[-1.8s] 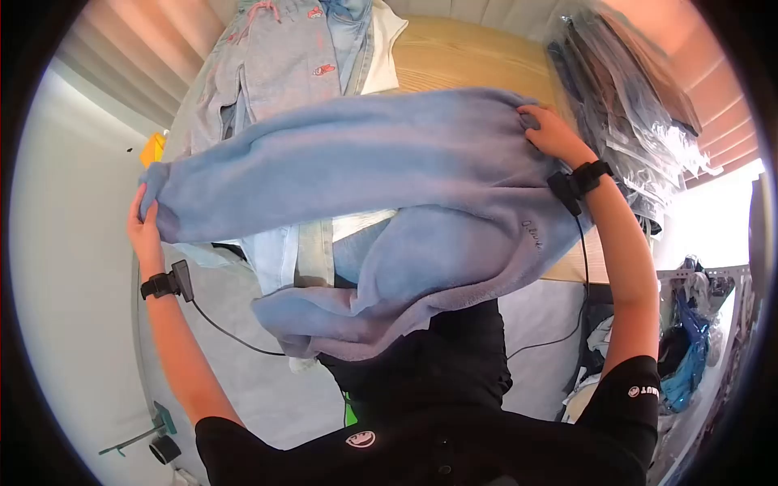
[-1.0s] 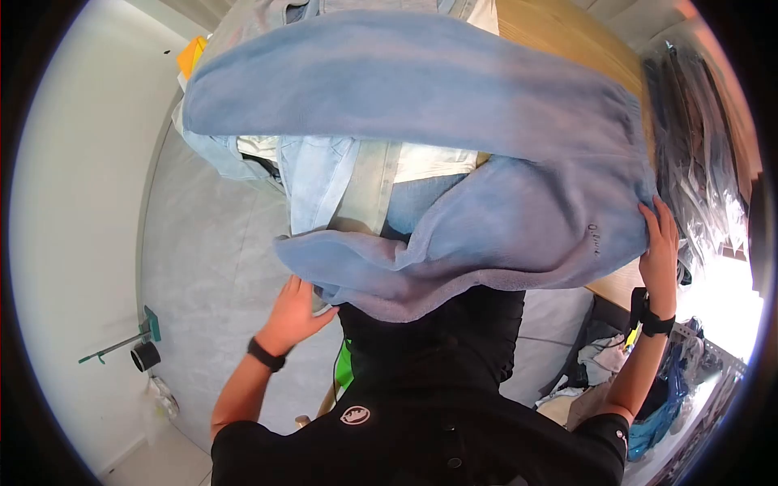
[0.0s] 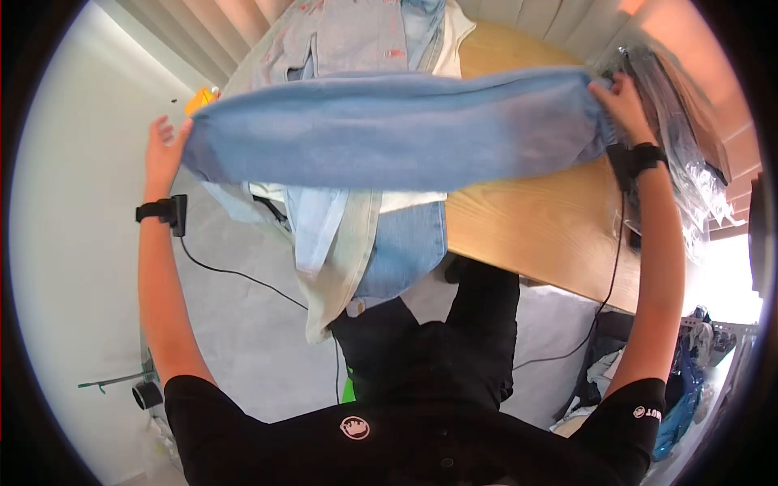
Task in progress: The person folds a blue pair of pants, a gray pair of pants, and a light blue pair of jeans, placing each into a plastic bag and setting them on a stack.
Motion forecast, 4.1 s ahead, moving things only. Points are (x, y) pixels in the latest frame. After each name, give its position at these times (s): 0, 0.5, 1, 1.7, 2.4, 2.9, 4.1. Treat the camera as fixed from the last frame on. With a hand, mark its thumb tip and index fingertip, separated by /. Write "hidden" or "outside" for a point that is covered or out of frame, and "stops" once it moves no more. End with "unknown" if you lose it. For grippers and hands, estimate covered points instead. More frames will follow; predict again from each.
blue fleece pants: (401, 131) (404, 128) (436, 190) (411, 199) (440, 202) (466, 198) (557, 242)
left hand: (190, 125)/(177, 124) (217, 134)/(208, 129) (221, 120)/(214, 122) (217, 121)/(219, 123) (219, 136)/(231, 139) (250, 91)/(231, 68) (562, 246)/(540, 195)
right hand: (598, 84)/(614, 76) (587, 129)/(594, 121) (675, 236)/(686, 218) (660, 258)/(657, 261) (633, 272)/(632, 277) (641, 278)/(635, 271) (674, 326)/(677, 292)

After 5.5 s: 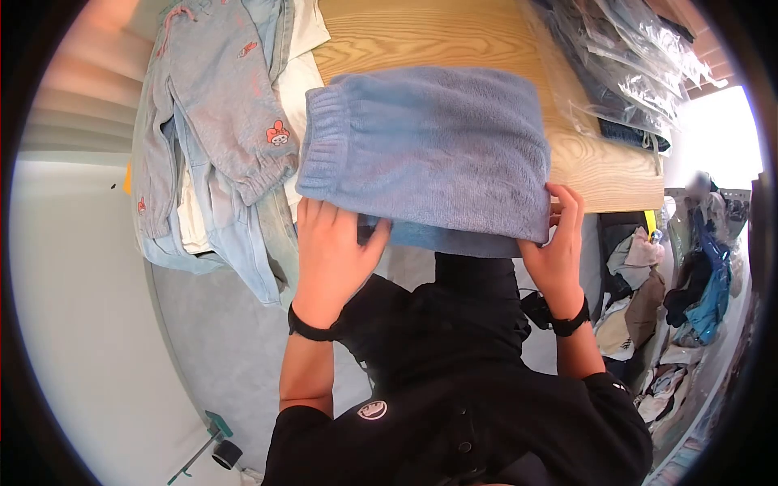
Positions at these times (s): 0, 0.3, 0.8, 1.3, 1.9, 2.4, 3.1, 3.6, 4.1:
blue fleece pants: (425, 156) (424, 146) (436, 139) (435, 153) (441, 115) (432, 133) (433, 126) (441, 127) (445, 128)
left hand: (384, 219)/(366, 188) (420, 224)/(409, 187) (434, 223)/(431, 184) (343, 150)/(312, 110) (370, 123)/(343, 88) (347, 46)/(340, 61) (380, 28)/(376, 45) (396, 241)/(373, 153) (415, 225)/(378, 173)
right hand: (528, 233)/(554, 178) (476, 226)/(461, 165) (448, 193)/(427, 155) (536, 231)/(554, 180) (503, 224)/(518, 165) (508, 63)/(530, 64) (528, 51)/(542, 38) (479, 245)/(496, 168) (485, 235)/(512, 173)

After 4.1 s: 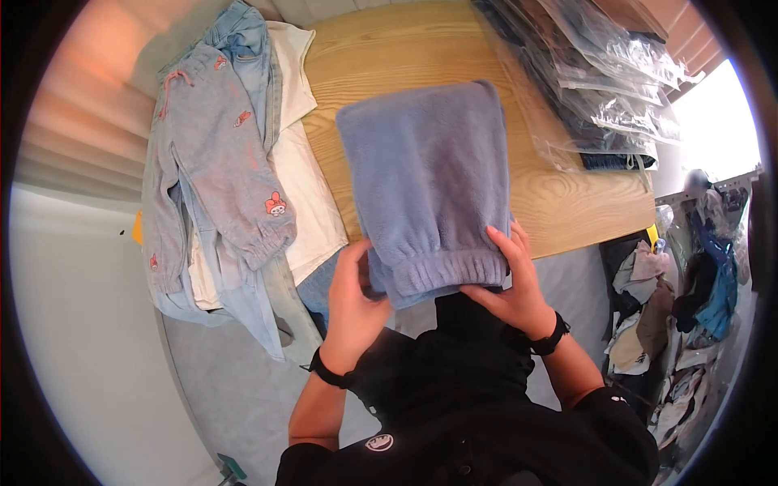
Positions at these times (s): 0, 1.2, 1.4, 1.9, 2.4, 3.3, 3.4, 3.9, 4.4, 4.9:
blue fleece pants: (428, 188) (442, 132) (443, 136) (443, 136) (443, 136) (443, 136) (443, 136) (444, 146) (448, 184) (420, 281)
clear plastic bag: hidden hidden hidden hidden hidden (731, 335) (721, 316) (417, 100) (481, 143) (510, 190)
left hand: (405, 283)/(368, 238) (446, 227)/(400, 187) (456, 225)/(415, 184) (446, 224)/(414, 190) (441, 224)/(410, 193) (428, 240)/(392, 194) (429, 240)/(394, 192) (436, 242)/(399, 191) (431, 274)/(411, 245) (376, 330)/(358, 277)

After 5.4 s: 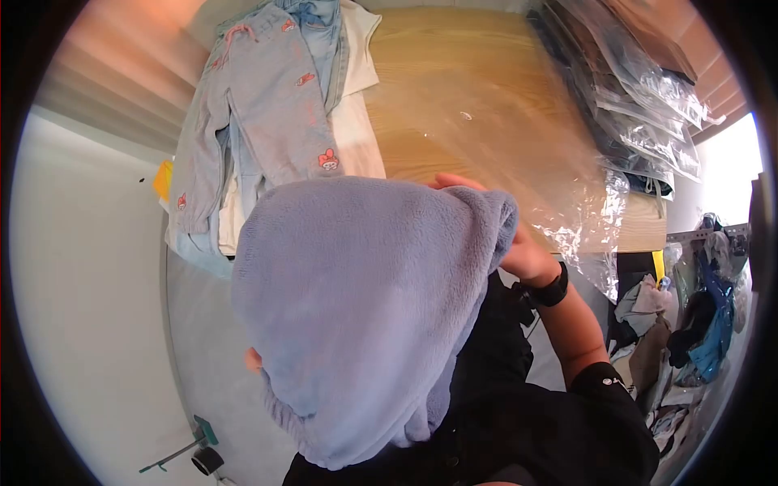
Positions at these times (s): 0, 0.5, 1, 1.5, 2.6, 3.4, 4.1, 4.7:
blue fleece pants: (365, 310) (338, 305) (374, 260) (413, 235) (551, 278) (546, 206) (523, 225) (514, 217)
clear plastic bag: (511, 158) (511, 158) (511, 158) (511, 158) (532, 130) (579, 124) (520, 123) (507, 137)
left hand: (321, 401)/(323, 347) (309, 366)/(312, 313) (334, 289)/(329, 271) (453, 362)/(437, 292) (537, 169)/(542, 155) (572, 269)/(598, 247) (552, 236)/(480, 118) (516, 222)/(487, 163)
right hand: (472, 240)/(446, 178) (488, 232)/(454, 179) (408, 271)/(412, 226) (434, 350)/(448, 241) (591, 314)/(590, 274) (570, 251)/(579, 222) (544, 262)/(543, 228) (530, 245)/(559, 183)

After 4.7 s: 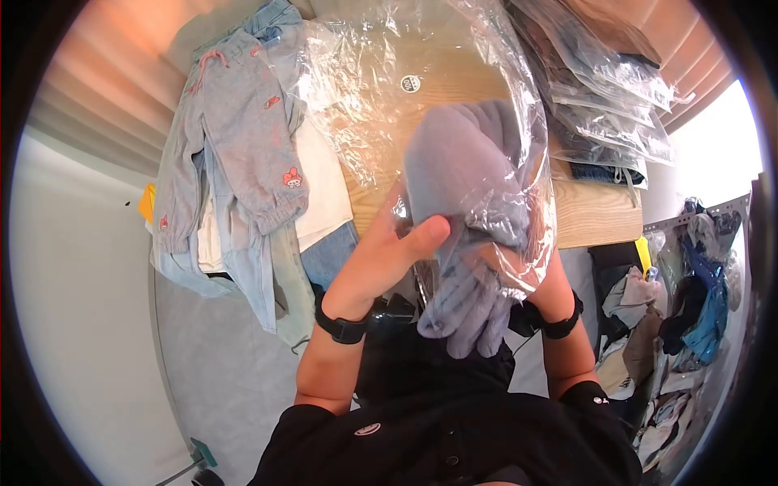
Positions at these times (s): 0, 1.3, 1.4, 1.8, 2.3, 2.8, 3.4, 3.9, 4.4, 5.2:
blue fleece pants: (468, 219) (411, 188) (415, 185) (392, 188) (387, 168) (377, 141) (403, 163) (395, 150) stops
clear plastic bag: (438, 140) (394, 173) (398, 175) (387, 169) (390, 176) (386, 166) (406, 181) (400, 172) stops
left hand: (446, 220)/(431, 168) (334, 158)/(378, 159) (328, 167)/(379, 160) (342, 178)/(384, 145) (345, 190)/(378, 159) (349, 188)/(378, 154) (346, 181)/(353, 168) (380, 191)/(354, 160) (402, 199)/(358, 159) (407, 205)/(361, 163)
right hand: (479, 244)/(505, 179) (470, 257)/(441, 201) (467, 247)/(447, 194) (429, 260)/(419, 204) (424, 233)/(402, 178) (415, 193)/(399, 129) (415, 197)/(402, 148) (381, 173)/(349, 150) (384, 148)/(375, 112) (403, 133)/(426, 85)

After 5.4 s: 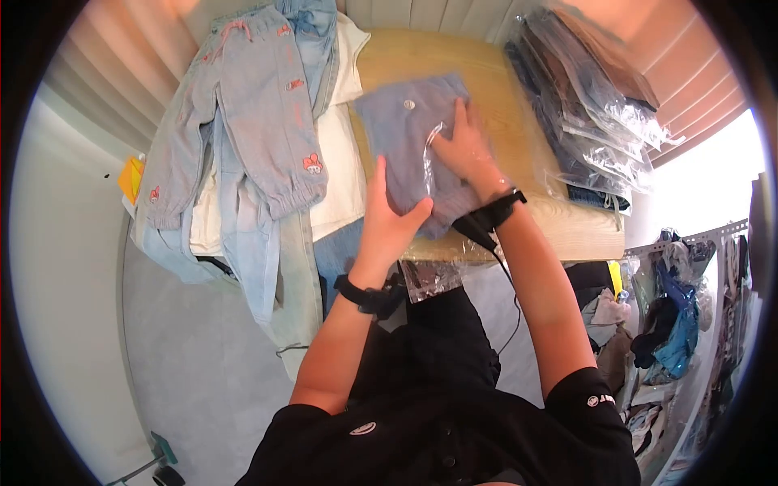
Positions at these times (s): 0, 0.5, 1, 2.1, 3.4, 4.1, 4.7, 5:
blue fleece pants: (419, 148) (446, 162) (453, 166) (647, 75) (615, 43) stops
clear plastic bag: (423, 164) (449, 174) (466, 175) (655, 80) (619, 52) stops
gray pants with pink cartoon prints: (246, 112) (246, 112) (246, 112) (246, 112) (246, 112) (253, 96) (325, 245) (336, 232)
left hand: (427, 201)/(386, 158) (446, 223)/(396, 164) (460, 256)/(432, 185) (478, 251)/(483, 244) (455, 216)/(457, 203) (337, 183)/(328, 175) (305, 459)/(358, 457) (307, 469)/(324, 426)
right hand: (434, 132)/(466, 100) (460, 242)/(454, 206) (498, 307)/(495, 277) (700, 142)/(684, 126) (666, 153)/(658, 130) (500, 237)/(500, 216) (392, 204)/(388, 143) (383, 179)/(389, 133)

